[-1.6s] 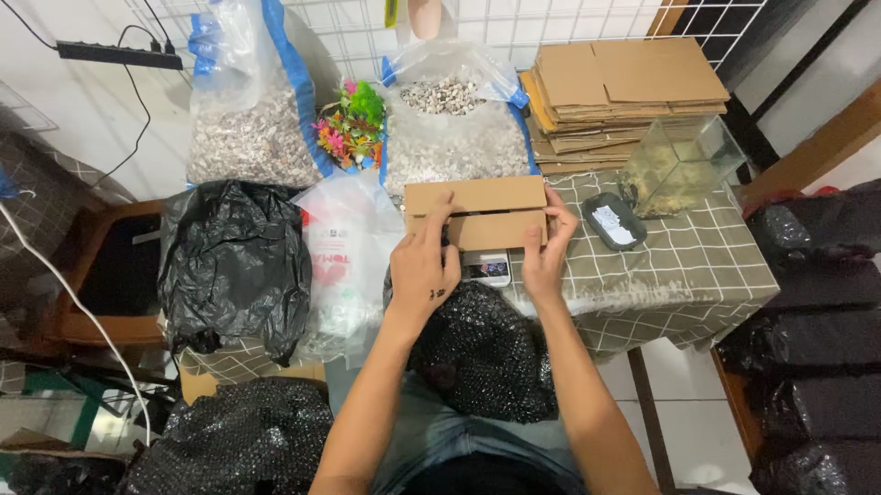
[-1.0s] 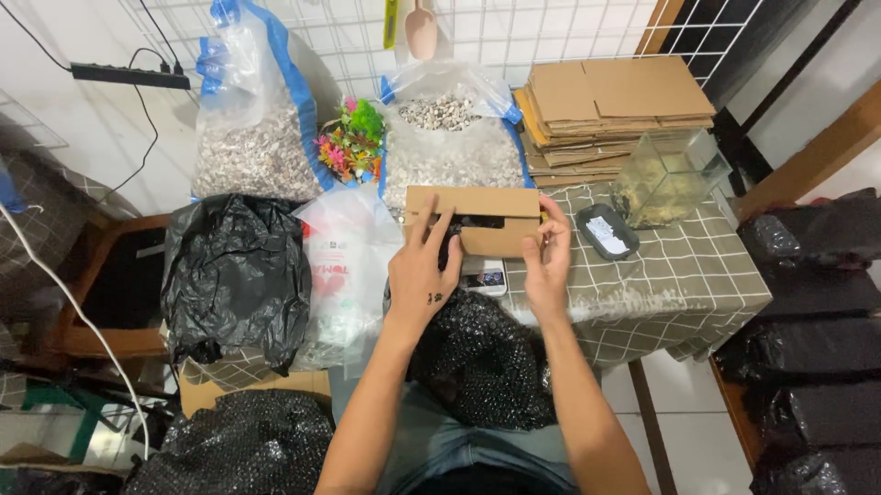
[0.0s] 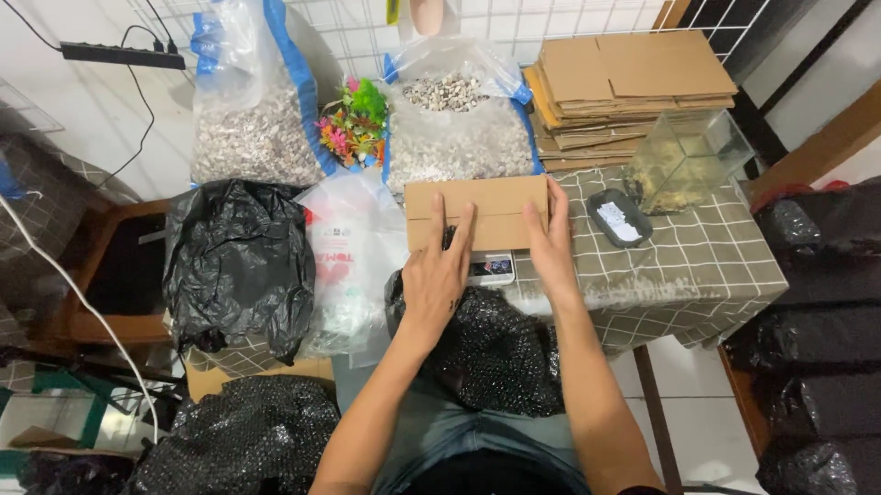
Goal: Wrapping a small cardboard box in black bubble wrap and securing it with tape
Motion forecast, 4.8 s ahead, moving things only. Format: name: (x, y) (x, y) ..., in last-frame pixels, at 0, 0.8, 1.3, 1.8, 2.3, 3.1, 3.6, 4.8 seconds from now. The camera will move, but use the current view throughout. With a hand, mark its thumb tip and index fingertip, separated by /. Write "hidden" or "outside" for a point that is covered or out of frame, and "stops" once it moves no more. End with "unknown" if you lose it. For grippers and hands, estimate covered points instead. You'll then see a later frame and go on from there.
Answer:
small cardboard box: (476, 213) (586, 181) (617, 188) (574, 189) (615, 184) (621, 186) (611, 183) (530, 190)
black bubble wrap sheet: (493, 351) (484, 335) (470, 255) (461, 267) (469, 265) (461, 161) (455, 175) (460, 168)
left hand: (463, 238)/(472, 202) (428, 190)/(447, 174) (435, 71)/(423, 53) (466, 218)/(452, 199) (444, 181)/(439, 174) (514, 220)/(509, 211) (536, 322)/(549, 286) (496, 281)/(498, 286)
right hand: (522, 208)/(546, 179) (653, 203)/(680, 190) (676, 222)/(700, 209) (631, 215)/(662, 208) (670, 220)/(708, 217) (676, 225)/(708, 226) (669, 222)/(705, 225) (599, 191)/(618, 172)

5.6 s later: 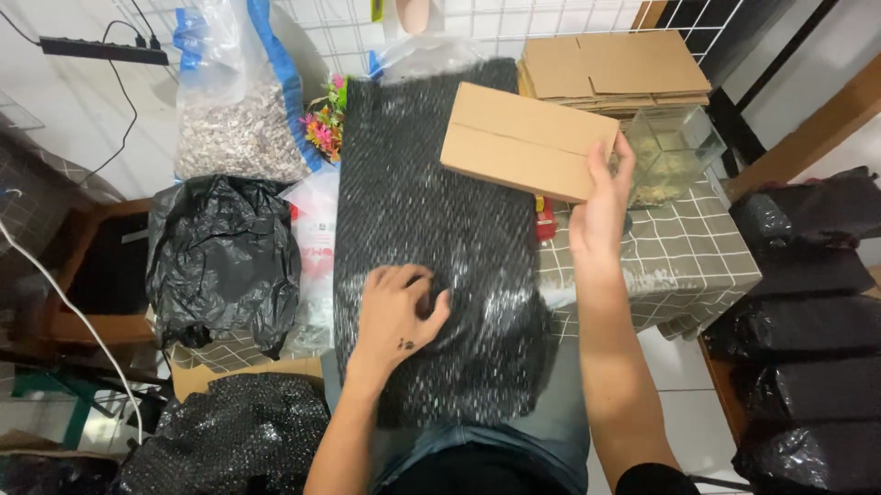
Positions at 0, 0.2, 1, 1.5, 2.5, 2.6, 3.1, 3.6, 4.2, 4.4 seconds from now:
small cardboard box: (530, 142) (494, 154) (445, 196) (444, 195) (465, 207) (466, 210) (466, 216) (454, 221) (434, 224) (432, 223)
black bubble wrap sheet: (440, 247) (441, 270) (446, 270) (448, 276) (450, 292) (452, 296) (453, 294) (457, 294) (450, 295) (448, 293)
left hand: (448, 295)/(426, 312) (505, 311)/(503, 276) (484, 255)/(491, 245) (426, 116)/(423, 86) (454, 220)/(456, 184) (457, 222)/(461, 202) (451, 224)/(452, 215) (452, 220)/(456, 206) (346, 159)/(329, 127) (299, 181)/(281, 151)
right hand: (601, 143)/(620, 130) (557, 144)/(580, 136) (495, 165)/(503, 156) (485, 172)/(495, 152) (502, 163)/(530, 130) (514, 142)/(525, 123) (536, 147)/(534, 115) (451, 223)/(458, 193) (461, 211)/(462, 193) (463, 211)/(462, 190)

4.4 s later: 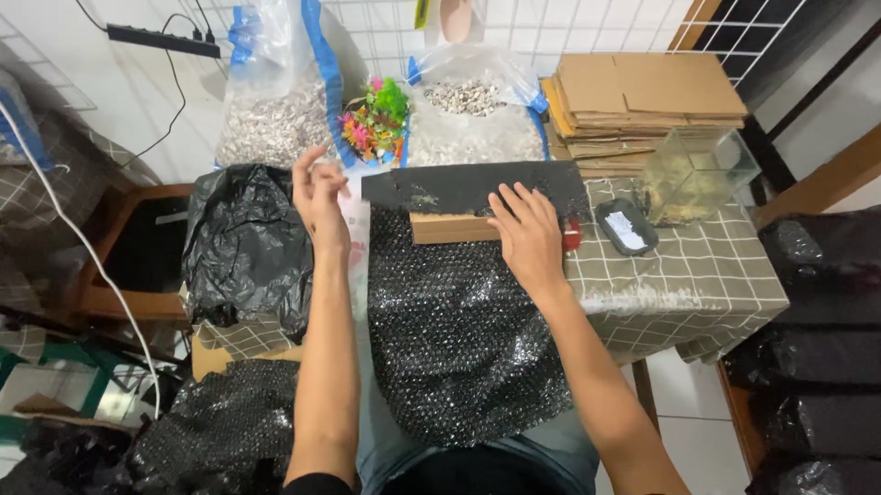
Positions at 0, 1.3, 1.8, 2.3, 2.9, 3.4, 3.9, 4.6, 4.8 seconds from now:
small cardboard box: (457, 227) (487, 228) (484, 227) (483, 227) hidden hidden hidden hidden hidden
black bubble wrap sheet: (468, 296) (469, 252) (478, 269) (481, 263) (493, 250) (467, 246) (471, 241) (482, 202) (482, 147)
left hand: (334, 176)/(320, 147) (473, 217)/(467, 220) (482, 263)/(466, 253) (484, 268)/(473, 257) (487, 211)/(475, 215) (484, 195)/(471, 202) (470, 257)/(476, 203) (445, 201)/(440, 203) (400, 73)/(356, 36)
right hand: (489, 217)/(489, 196) (493, 255)/(495, 258) (532, 244)/(537, 243) (558, 252)/(570, 250) (638, 227)/(641, 211) (502, 219)/(496, 198) (510, 198)/(540, 156) (532, 175)/(519, 162) (504, 190)/(547, 154)

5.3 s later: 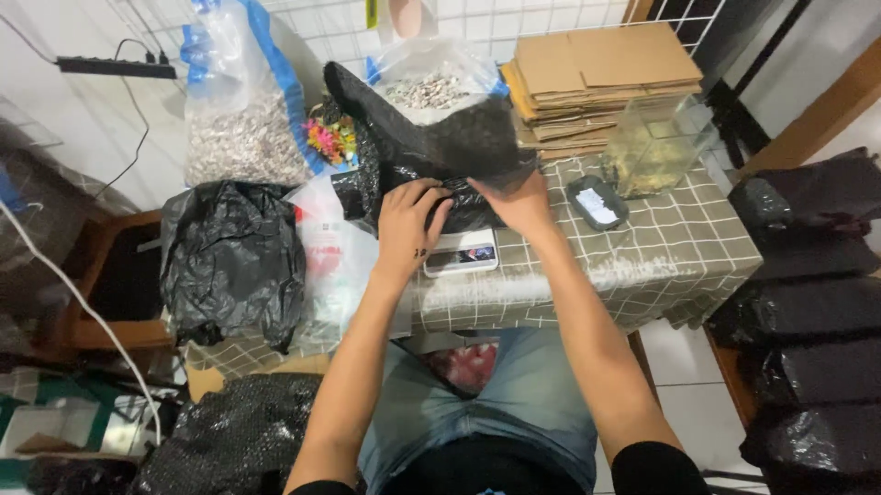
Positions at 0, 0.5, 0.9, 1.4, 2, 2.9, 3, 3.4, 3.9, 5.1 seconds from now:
black bubble wrap sheet: (434, 158) (449, 139) (455, 157) (467, 164) (461, 168) (447, 170) (445, 169) (444, 171) (442, 170) (438, 192)
left hand: (452, 202)/(450, 196) (448, 200)/(443, 183) (445, 202)/(447, 175) (442, 201)/(445, 176) (444, 205)/(446, 175) (364, 177)/(328, 177) (373, 183)/(327, 171) (351, 193)/(311, 167) (414, 161)/(419, 158) (415, 243)/(380, 171)
right hand: (473, 182)/(491, 159) (554, 136)/(573, 136) (553, 169)/(561, 161) (616, 161)/(623, 149) (455, 175)/(450, 158) (458, 184)/(437, 159) (459, 183)/(436, 159) (432, 166)/(438, 154) (429, 168)/(435, 157) (470, 202)/(476, 153)

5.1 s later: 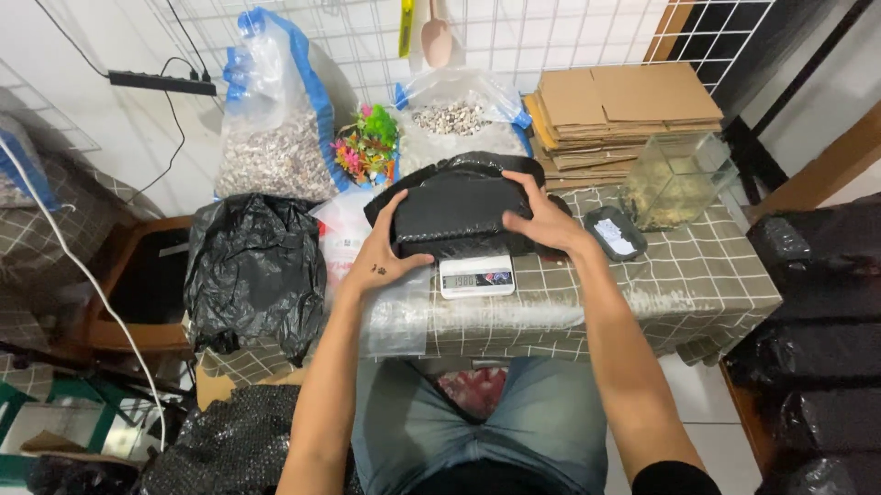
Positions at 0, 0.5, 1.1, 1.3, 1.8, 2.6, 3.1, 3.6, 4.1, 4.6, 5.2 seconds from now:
black bubble wrap sheet: (461, 209) (480, 214) (472, 228) (467, 227) (467, 219) (449, 217) (451, 213) (467, 208) (468, 202) (466, 207) (427, 210)
left hand: (436, 256)/(406, 186) (443, 265)/(390, 158) (414, 232)/(389, 163) (429, 218)/(399, 197) (425, 207)/(391, 180) (476, 271)/(477, 273) (480, 231)/(477, 233) (478, 217)/(473, 223) (478, 215)/(476, 216) (489, 223)/(483, 204) (444, 219)/(440, 209)
right hand: (492, 220)/(500, 173) (533, 250)/(562, 156) (537, 234)/(555, 151) (528, 198)/(537, 182) (520, 187)/(530, 182) (516, 185)/(526, 170) (519, 194)/(533, 168) (636, 204)/(647, 178) (488, 216)/(487, 186) (494, 217)/(491, 198) (455, 208)/(445, 192)

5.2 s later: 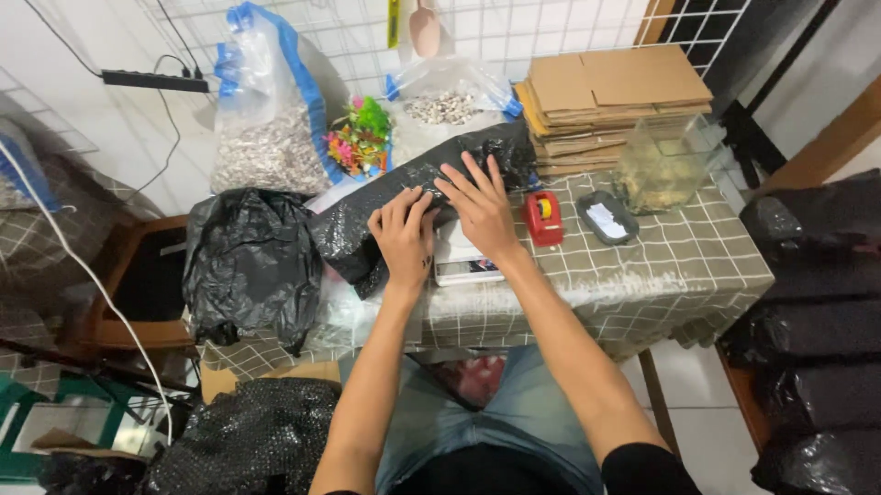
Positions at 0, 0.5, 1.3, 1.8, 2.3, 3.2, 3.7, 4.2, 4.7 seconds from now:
left hand: (435, 207)/(431, 197) (433, 216)/(439, 202) (547, 208)/(558, 200) (554, 238)/(559, 201) (550, 236)/(556, 202) (546, 237)/(550, 220) (545, 237)/(550, 220) (543, 237)/(549, 221) (540, 242)/(557, 220)
right hand: (445, 195)/(434, 180) (561, 202)/(559, 186) (559, 213)/(556, 214) (558, 212)/(556, 219) (550, 214)/(555, 220) (552, 234)/(552, 237) (555, 232)/(556, 235) (553, 238)/(559, 242) (564, 227)/(569, 228)

